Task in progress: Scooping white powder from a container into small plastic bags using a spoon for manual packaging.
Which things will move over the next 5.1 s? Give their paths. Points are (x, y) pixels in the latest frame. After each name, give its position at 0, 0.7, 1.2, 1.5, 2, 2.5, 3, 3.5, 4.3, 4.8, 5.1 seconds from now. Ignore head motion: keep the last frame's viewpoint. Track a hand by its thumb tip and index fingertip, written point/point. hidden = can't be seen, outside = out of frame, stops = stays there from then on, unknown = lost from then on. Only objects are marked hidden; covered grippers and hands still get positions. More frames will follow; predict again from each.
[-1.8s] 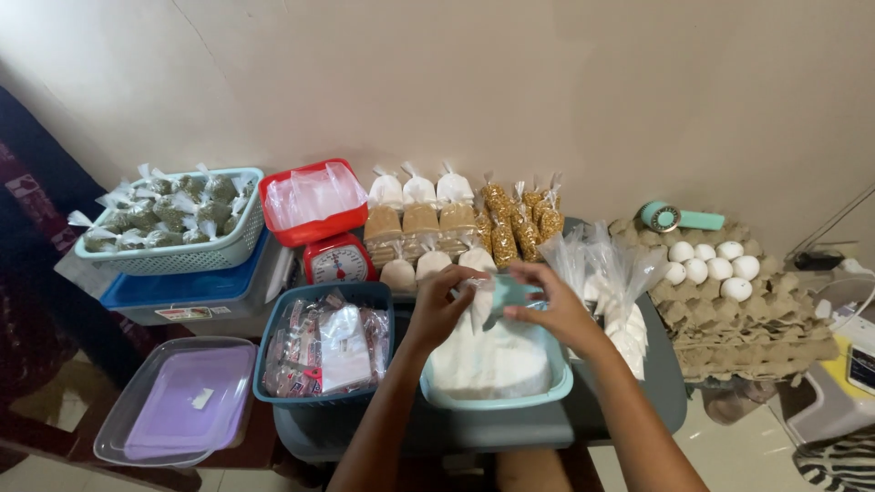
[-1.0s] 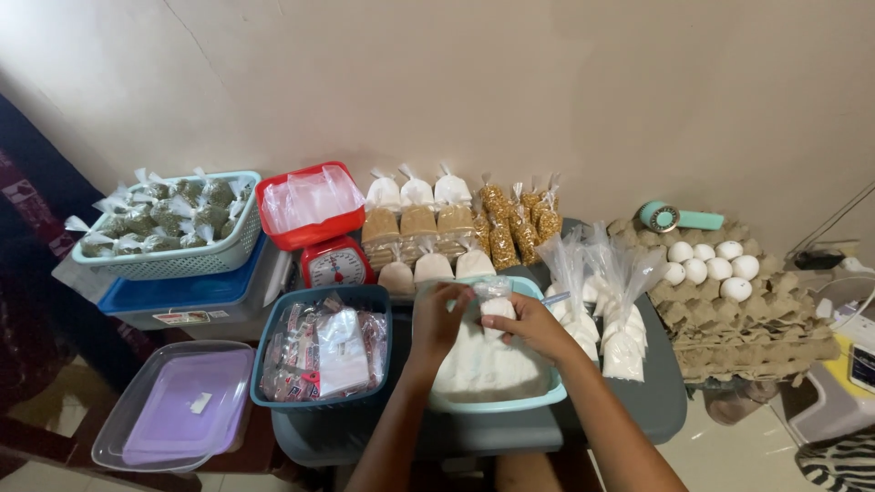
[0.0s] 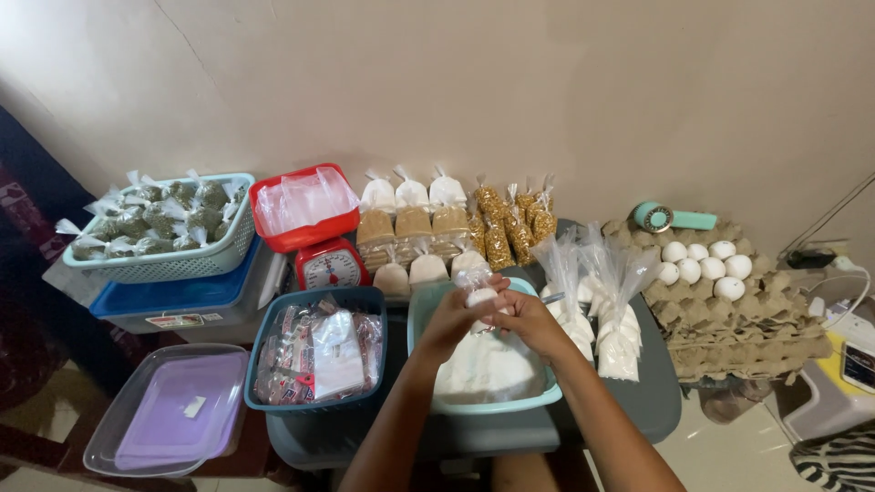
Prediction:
small clear plastic bag of white powder: (481, 301) (479, 309) (491, 298) (483, 306) (480, 322) (486, 311) stops
left hand: (498, 291)/(502, 289) (456, 268)/(489, 277) (469, 295)/(469, 275) (476, 269)/(486, 283) (473, 278)/(500, 289) (498, 294)/(501, 287) (490, 294)/(496, 291) (461, 278)/(480, 296) (478, 290)/(490, 290) (474, 281)/(479, 298) (477, 281)/(483, 302)
right hand: (487, 320)/(491, 312) (480, 330)/(479, 318) (486, 318)/(485, 298) (483, 326)/(479, 312) (475, 333)/(471, 332) (480, 322)/(478, 319) (476, 330)/(477, 326) (483, 319)/(479, 317) (477, 333)/(476, 330) (475, 328)/(472, 324) (476, 328)/(476, 322)

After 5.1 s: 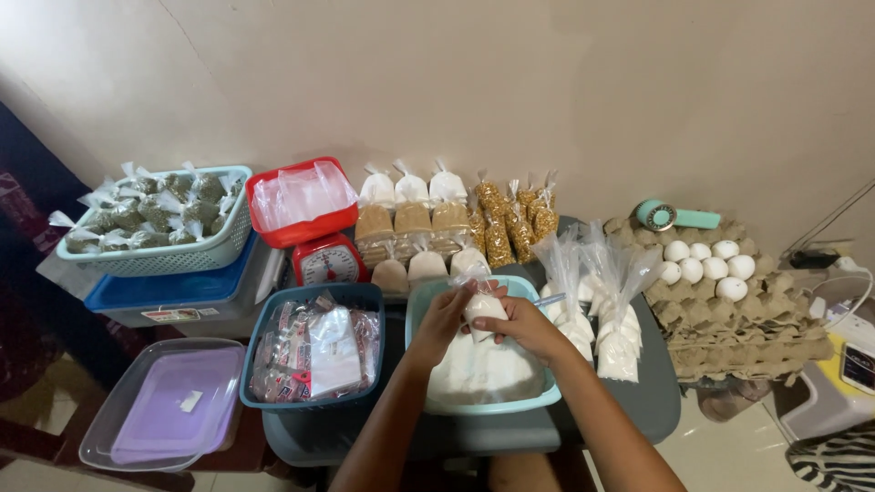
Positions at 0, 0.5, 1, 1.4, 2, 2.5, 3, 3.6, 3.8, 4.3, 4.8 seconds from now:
small clear plastic bag of white powder: (483, 309) (480, 309) (466, 311) (443, 311) (437, 309) (438, 311) (450, 316) (458, 323) (459, 325) (452, 312) (462, 305)
metal spoon: (547, 301) (547, 301) (547, 301) (523, 308) (514, 309) (530, 286) (513, 265) (496, 271) (474, 277) (539, 261) (517, 310)
left hand: (477, 278)/(483, 299) (458, 276)/(470, 288) (462, 296)/(465, 286) (447, 290)/(448, 276) (432, 287)/(436, 270) (434, 291)/(438, 269) (450, 292)/(451, 268) (460, 295)/(458, 271) (467, 294)/(464, 269) (457, 286)/(455, 261) (460, 277)/(476, 253)
right hand: (475, 325)/(476, 319) (475, 330)/(475, 323) (476, 327)/(480, 313) (563, 287)/(568, 283) (543, 295)/(529, 295) (594, 270)/(573, 270) (581, 232)/(561, 243) (527, 233)/(518, 256) (478, 252)/(490, 268) (580, 233)/(563, 252) (538, 295)/(546, 279)

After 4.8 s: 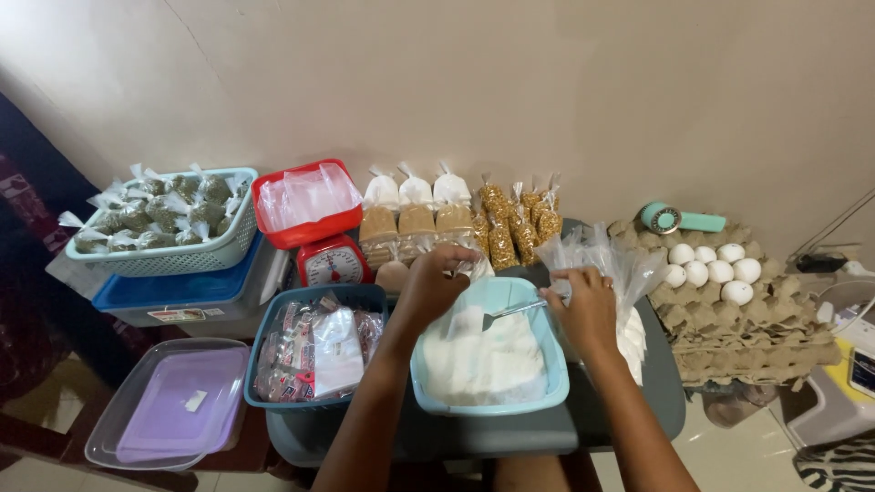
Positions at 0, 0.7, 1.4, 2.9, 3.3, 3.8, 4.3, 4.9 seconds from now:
small clear plastic bag of white powder: (466, 303) (483, 318) (491, 314) (489, 318) (490, 315) (479, 302) (476, 289) (476, 288)
left hand: (464, 275)/(480, 251) (450, 216)/(465, 202) (473, 265)/(497, 284) (478, 278)/(498, 289) (481, 269)/(499, 279) (466, 263)/(486, 263) (447, 256)/(472, 263) (456, 262)/(478, 273)
right hand: (542, 295)/(551, 279) (475, 342)/(472, 326) (476, 325)/(478, 328) (478, 317)/(474, 321) (483, 293)/(479, 310) (467, 279)/(470, 296) (466, 277)/(467, 286) (462, 280)/(466, 283)

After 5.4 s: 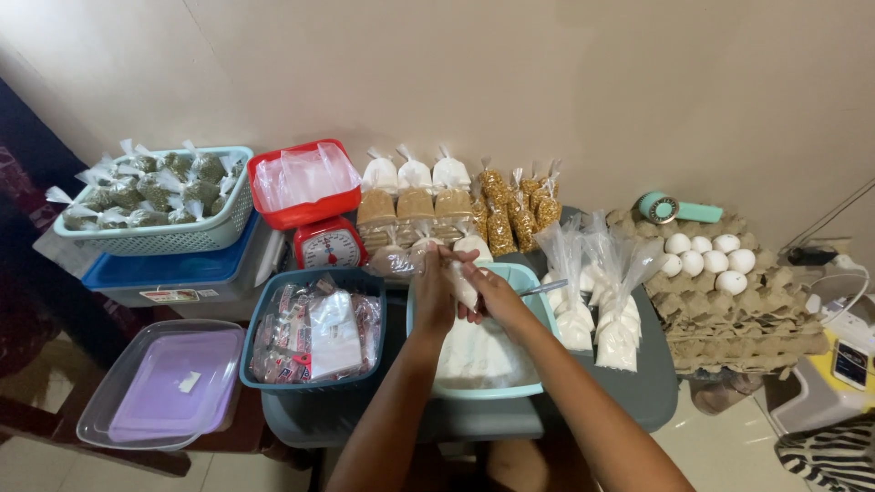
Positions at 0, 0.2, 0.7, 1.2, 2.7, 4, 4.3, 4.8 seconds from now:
small clear plastic bag of white powder: (463, 286) (461, 291) (463, 292) (462, 291) (473, 301) (480, 296) stops
left hand: (432, 240)/(467, 252) (427, 245)/(446, 264) (430, 245)/(446, 268) (430, 245)/(445, 269) (477, 249)/(494, 268) (475, 261)/(479, 269) (476, 261)/(475, 264) (469, 261)/(459, 280)
right hand: (466, 263)/(461, 282) (461, 275)/(458, 286) (456, 275)/(457, 290) (454, 275)/(455, 288) (459, 290)/(455, 290) (469, 284)/(475, 277) (463, 287)/(474, 279) (460, 299)/(467, 290)

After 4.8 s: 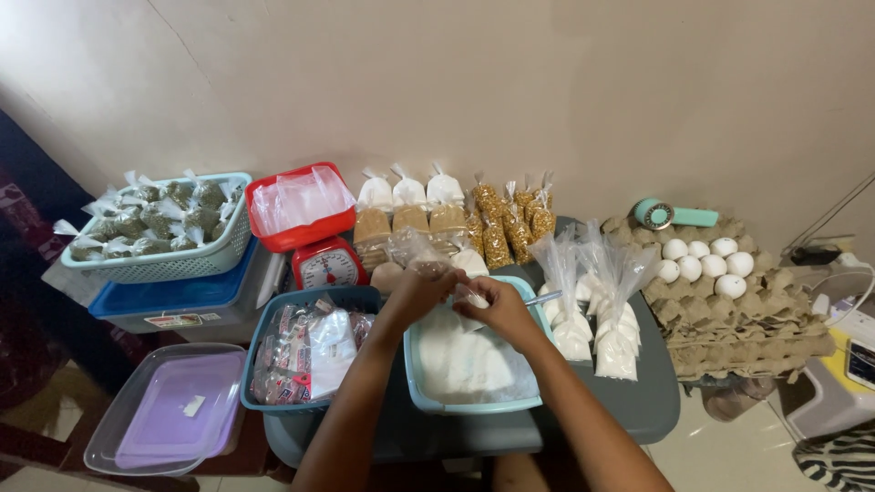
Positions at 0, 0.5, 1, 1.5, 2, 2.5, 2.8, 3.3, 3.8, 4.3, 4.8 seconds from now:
left hand: (463, 271)/(454, 290) (461, 275)/(462, 283) (461, 274)/(457, 286) (460, 279)/(464, 285) (444, 265)/(453, 271) (434, 270)/(446, 277) (451, 274)/(452, 283) (457, 272)/(463, 286) (450, 269)/(456, 289) (438, 273)/(444, 277) (464, 267)/(457, 283)
right hand: (456, 308)/(462, 299) (469, 273)/(457, 279) (459, 297)/(463, 296) (453, 301)/(457, 293) (462, 296)/(457, 297) (456, 292)/(458, 292) (460, 290)/(466, 292) (460, 293)/(467, 298) (462, 288)/(468, 291) (455, 297)/(467, 292) (459, 305)/(464, 288)

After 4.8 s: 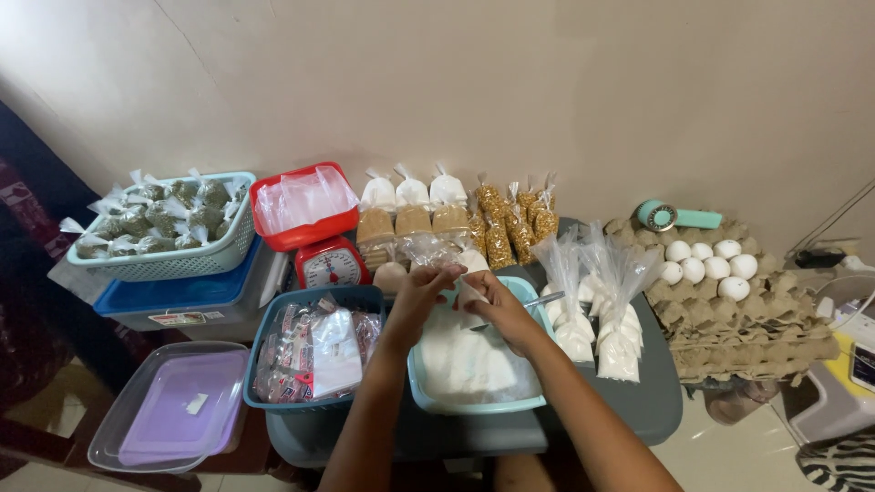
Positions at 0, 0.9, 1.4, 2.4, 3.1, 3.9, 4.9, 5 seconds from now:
small clear plastic bag of white powder: (468, 295) (456, 273) (469, 289) (496, 295) (491, 289) (487, 297) (477, 303) (472, 301)
left hand: (468, 265)/(461, 281) (469, 275)/(471, 289) (470, 284)/(472, 295) (485, 305)/(479, 298) (485, 303)/(483, 298) (480, 273)/(494, 286) (480, 271)/(483, 274) (478, 272)/(480, 276)
right hand: (462, 303)/(467, 286) (463, 299)/(471, 299) (469, 285)/(469, 281) (558, 226)/(541, 235) (515, 250)/(503, 259) (477, 298)/(475, 289) (500, 282)/(497, 280) (503, 276)/(501, 273)

